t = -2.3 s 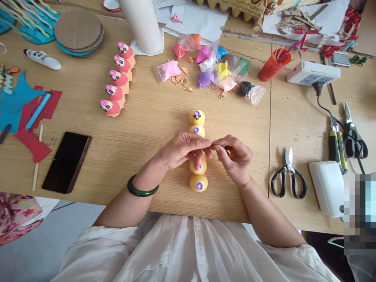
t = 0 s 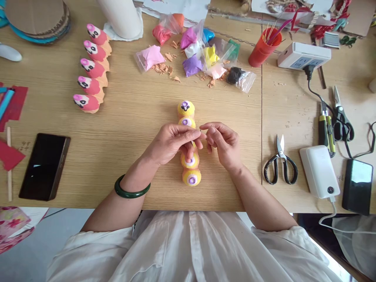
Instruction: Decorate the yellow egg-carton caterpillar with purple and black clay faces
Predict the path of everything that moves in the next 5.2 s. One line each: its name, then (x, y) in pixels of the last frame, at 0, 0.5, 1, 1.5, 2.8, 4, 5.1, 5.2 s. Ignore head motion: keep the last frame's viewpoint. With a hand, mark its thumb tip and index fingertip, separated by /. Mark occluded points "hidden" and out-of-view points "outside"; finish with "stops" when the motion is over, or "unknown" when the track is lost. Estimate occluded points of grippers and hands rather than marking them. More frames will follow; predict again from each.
left hand: (206, 132)/(203, 141) (206, 129)/(201, 144) (204, 130)/(199, 141) (206, 130)/(200, 143) (182, 108)/(185, 115) (175, 146)/(178, 142) (172, 150)/(183, 153) (172, 151)/(182, 152)
right hand: (208, 127)/(200, 130) (202, 131)/(202, 134) (207, 127)/(200, 128) (202, 130)/(202, 133) (210, 120)/(205, 122) (201, 132)/(199, 130) (192, 143)/(193, 145) (192, 144)/(194, 145)

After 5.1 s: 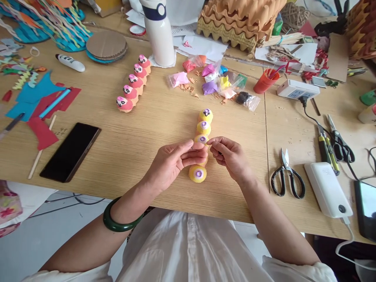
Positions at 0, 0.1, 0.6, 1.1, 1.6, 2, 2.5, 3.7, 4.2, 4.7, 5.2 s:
tiny black clay strip: hidden hidden hidden hidden hidden (194, 167) hidden hidden (198, 174) hidden hidden
left hand: (196, 140)/(202, 146) (196, 140)/(201, 145) (198, 145)/(204, 145) (205, 156)/(214, 147) (199, 160)/(205, 158) (191, 158)/(204, 156) (199, 167)/(200, 165) (200, 172)/(203, 165) (196, 166)/(200, 163) (199, 170)/(203, 161) (198, 169)/(199, 168)
right hand: (209, 141)/(208, 145) (209, 141)/(208, 145) (211, 143)/(209, 147) (200, 155)/(203, 165) (197, 165)/(201, 176) (195, 169)/(195, 173) (197, 169)/(199, 181) (199, 171)/(202, 179) (198, 169)/(197, 177) (199, 169)/(199, 176) (199, 169)/(201, 181)

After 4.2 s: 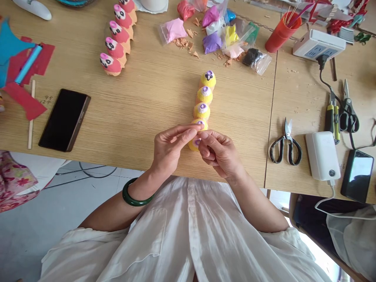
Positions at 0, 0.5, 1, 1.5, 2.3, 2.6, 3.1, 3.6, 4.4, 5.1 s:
left hand: (197, 129)/(201, 128) (200, 134)/(204, 125) (200, 133)/(201, 131) (201, 135)/(197, 136) (196, 131)/(200, 128) (194, 127)/(197, 127) (196, 130)/(200, 128) (197, 130)/(201, 127) (201, 129)/(202, 132) (200, 128)/(206, 126)

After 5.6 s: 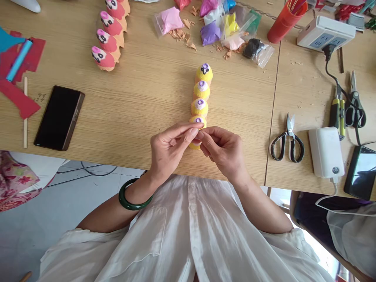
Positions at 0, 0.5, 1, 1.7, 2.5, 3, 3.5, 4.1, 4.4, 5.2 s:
tiny black clay strip: (199, 130) (199, 130) (198, 129) (199, 129) (200, 126) (192, 86) (199, 82) (200, 82) (201, 82) (208, 94)
left hand: (198, 129)/(202, 125) (196, 127)/(201, 124) (197, 127)/(199, 127) (201, 128)/(201, 128) (202, 126)/(201, 127) (194, 84)/(190, 90) (201, 83)/(200, 86) (203, 83)/(201, 86) (202, 81)/(201, 85) (208, 93)/(208, 97)
right hand: (196, 130)/(197, 140) (197, 128)/(197, 138) (197, 127)/(197, 138) (196, 127)/(197, 139) (198, 124)/(200, 135) (217, 92)/(215, 101) (216, 92)/(213, 87) (212, 97)/(208, 86) (214, 92)/(210, 90) (209, 91)/(207, 101)

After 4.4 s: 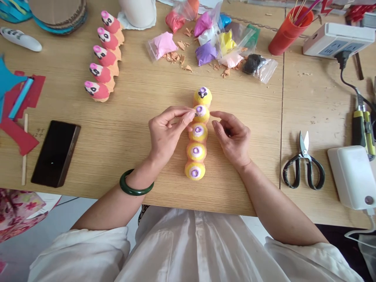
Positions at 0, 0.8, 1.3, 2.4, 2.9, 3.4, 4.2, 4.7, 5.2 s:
tiny black clay strip: (196, 112) (203, 126) (208, 128) (205, 128) (194, 111) stops
left hand: (197, 112)/(196, 114) (203, 126)/(204, 129) (207, 133)/(209, 123) (203, 127)/(203, 129) (195, 112)/(193, 113) (195, 111)/(195, 111) (199, 113)/(196, 114) (196, 109)/(194, 108) (195, 110)/(198, 107)
right hand: (211, 120)/(208, 116) (203, 128)/(204, 131) (208, 125)/(208, 132) (206, 127)/(207, 132) (211, 119)/(206, 129) (210, 119)/(205, 131) (209, 119)/(205, 129) (208, 120)/(204, 129) (204, 123)/(203, 110)

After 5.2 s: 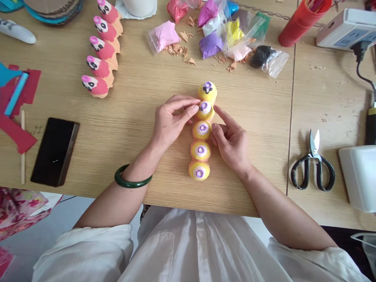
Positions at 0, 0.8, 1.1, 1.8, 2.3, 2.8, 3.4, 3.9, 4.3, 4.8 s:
left hand: (199, 107)/(202, 104) (199, 106)/(203, 103) (200, 107)/(202, 103) (187, 102)/(194, 99) (217, 135)/(224, 127) (208, 126)/(212, 126) (204, 126)/(212, 131) (214, 134)/(221, 131) (206, 129)/(220, 121) (209, 132)/(219, 125)
right hand: (209, 121)/(208, 106) (207, 123)/(208, 106) (207, 123)/(208, 106) (239, 122)/(245, 97) (216, 140)/(225, 86) (215, 138)/(211, 120) (224, 127)/(219, 112) (214, 136)/(217, 98) (215, 133)/(209, 140) (213, 134)/(208, 141)

